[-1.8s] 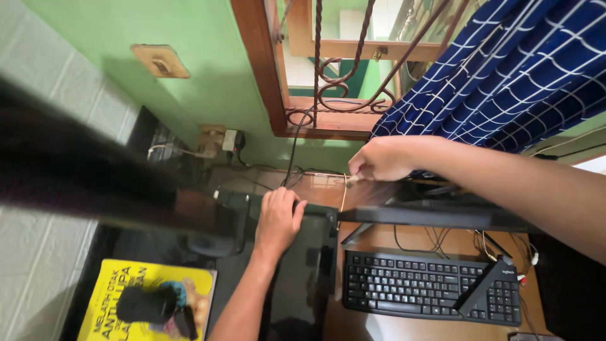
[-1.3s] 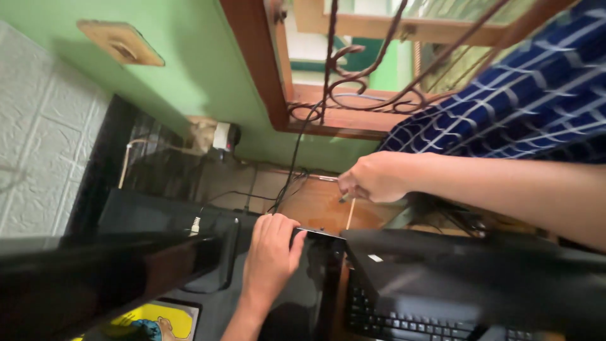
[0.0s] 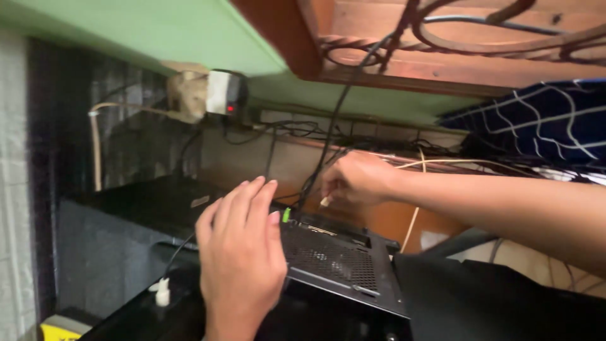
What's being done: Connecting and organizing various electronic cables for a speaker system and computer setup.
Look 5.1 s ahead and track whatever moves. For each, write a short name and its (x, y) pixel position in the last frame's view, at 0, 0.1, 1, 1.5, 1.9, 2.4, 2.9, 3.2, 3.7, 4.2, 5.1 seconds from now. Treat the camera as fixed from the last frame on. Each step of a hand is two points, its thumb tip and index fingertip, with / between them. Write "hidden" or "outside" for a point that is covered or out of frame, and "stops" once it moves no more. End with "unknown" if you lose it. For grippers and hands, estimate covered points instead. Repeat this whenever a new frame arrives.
beige cable with a connector plug: (326, 201) (328, 199) (339, 198) (338, 197) (336, 197) (331, 207) (328, 211) (326, 213) (324, 214) (320, 226) hidden
left hand: (276, 215)/(271, 184) (277, 213)/(275, 181) (276, 216)/(276, 180) (283, 213)/(274, 179) (282, 212)/(273, 178) (283, 208)/(276, 173) (284, 211)/(280, 174) (284, 211)/(279, 172) (281, 216)/(279, 174) (281, 210)/(275, 175) unknown
right hand: (336, 199)/(330, 195) (333, 201)/(328, 197) (334, 206)/(328, 205) (330, 206)/(325, 205) (328, 206)/(322, 206) (325, 215)/(320, 216) (324, 217)/(321, 218) (326, 223)/(320, 220) (314, 219)/(316, 220) (381, 215)/(362, 190) unknown

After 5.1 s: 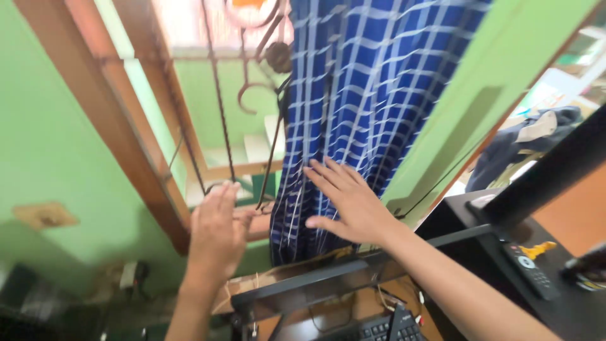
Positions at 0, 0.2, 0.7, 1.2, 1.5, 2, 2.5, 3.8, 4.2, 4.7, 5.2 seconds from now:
left hand: (252, 210)/(235, 183) (322, 222)/(304, 177) (491, 213)/(495, 137) (439, 239)/(426, 173) (320, 279)/(290, 223) outside/(165, 333) outside outside outside outside outside
right hand: (307, 227)/(306, 171) (352, 244)/(370, 171) (509, 211)/(597, 139) (504, 248)/(580, 178) (429, 266)/(466, 194) outside/(282, 276) outside (222, 339)/(225, 317) (225, 334)/(229, 312) outside/(242, 333) outside/(294, 338)

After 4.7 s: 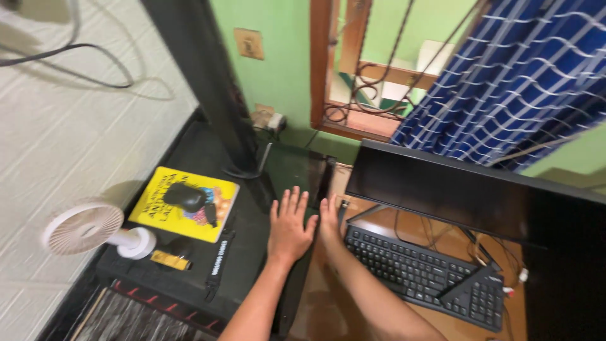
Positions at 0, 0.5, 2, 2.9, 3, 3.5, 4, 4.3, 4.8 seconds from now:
audio cable with red and white RCA plugs: (513, 286) (513, 286) (513, 286) (513, 286) (513, 286) (513, 286) (513, 286) (513, 286) (517, 271)
left hand: (315, 217)/(303, 192) (344, 227)/(340, 195) (478, 337)/(479, 300) outside outside (515, 338)/(513, 324) (505, 284)/(504, 271) (512, 278)/(498, 259) (510, 273)/(497, 270)
right hand: (324, 213)/(333, 200) (349, 248)/(380, 214) outside/(516, 323) outside outside outside (486, 313)/(480, 300) (489, 318)/(487, 303) (496, 319)/(487, 306)

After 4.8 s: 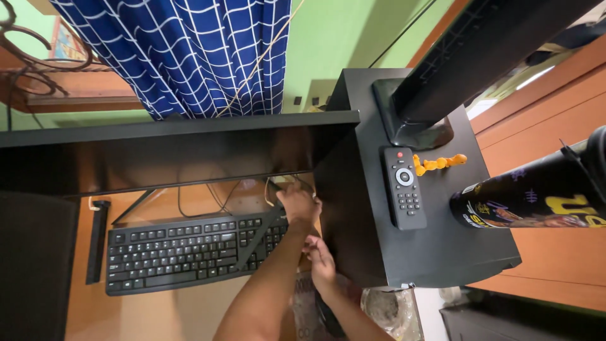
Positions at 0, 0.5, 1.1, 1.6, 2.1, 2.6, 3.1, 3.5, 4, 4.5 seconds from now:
audio cable with red and white RCA plugs: (314, 196) (311, 193) (316, 176) (317, 169) (317, 161) (319, 160) (320, 159) (301, 219) (299, 217) (300, 202)
left hand: (315, 198)/(306, 199) (311, 198)/(312, 195) (316, 175)/(315, 178) (318, 170)/(318, 168) (318, 161)/(319, 163) (312, 168)/(314, 162) (314, 170)/(320, 164) (315, 205)/(318, 206) (298, 87)/(299, 91) (306, 145)/(321, 147)
right hand: (312, 247)/(305, 238) (311, 244)/(302, 239) (321, 205)/(315, 191) (327, 235)/(311, 226) (327, 232)/(309, 222) (328, 173)/(314, 161) (328, 162)/(316, 154) (328, 166)/(317, 159) (336, 177)/(323, 159) (344, 187)/(335, 172)

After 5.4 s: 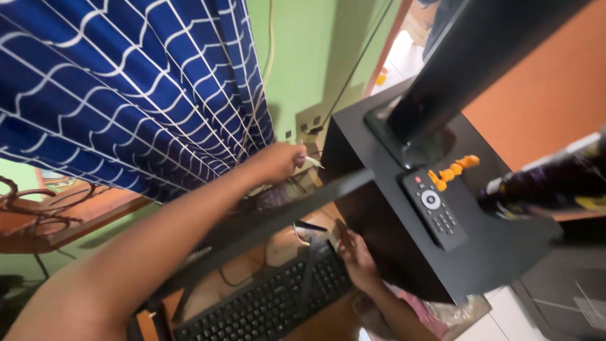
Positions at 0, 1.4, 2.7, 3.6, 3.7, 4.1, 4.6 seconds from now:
audio cable with red and white RCA plugs: (312, 162) (316, 160) (293, 145) (266, 139) (271, 136) (298, 118) (294, 85)
left hand: (295, 162)/(299, 162) (309, 162)/(313, 162) (280, 144)/(288, 144) (255, 136)/(257, 133) (257, 135)/(259, 134) (284, 118)/(287, 123) (281, 90)/(287, 95)
right hand: (344, 249)/(347, 232) (360, 210)/(351, 194) (368, 249)/(364, 234) outside outside outside outside

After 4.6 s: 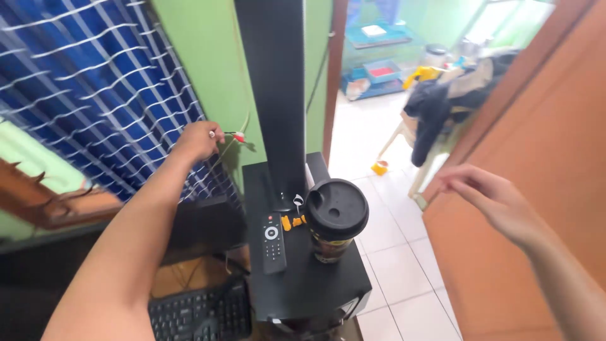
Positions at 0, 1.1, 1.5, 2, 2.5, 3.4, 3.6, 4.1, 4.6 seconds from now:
audio cable with red and white RCA plugs: (230, 135) (223, 150) (220, 157) hidden hidden (246, 154) (247, 156) (253, 165) (277, 154)
left hand: (219, 136)/(224, 141) (222, 152)/(227, 147) (221, 155)/(224, 148) (208, 153)/(207, 149) (209, 154)/(204, 149) (243, 124)/(217, 127) (315, 110)/(306, 108) (358, 103)/(355, 96) (306, 130)/(291, 130)
right hand: (457, 184)/(443, 179) (256, 129)/(250, 131) (258, 157)/(235, 145) (225, 140)/(215, 161) (214, 154)/(217, 166) (234, 151)/(239, 154) (236, 152)/(242, 155) (247, 160)/(242, 168) (260, 160)/(257, 165)

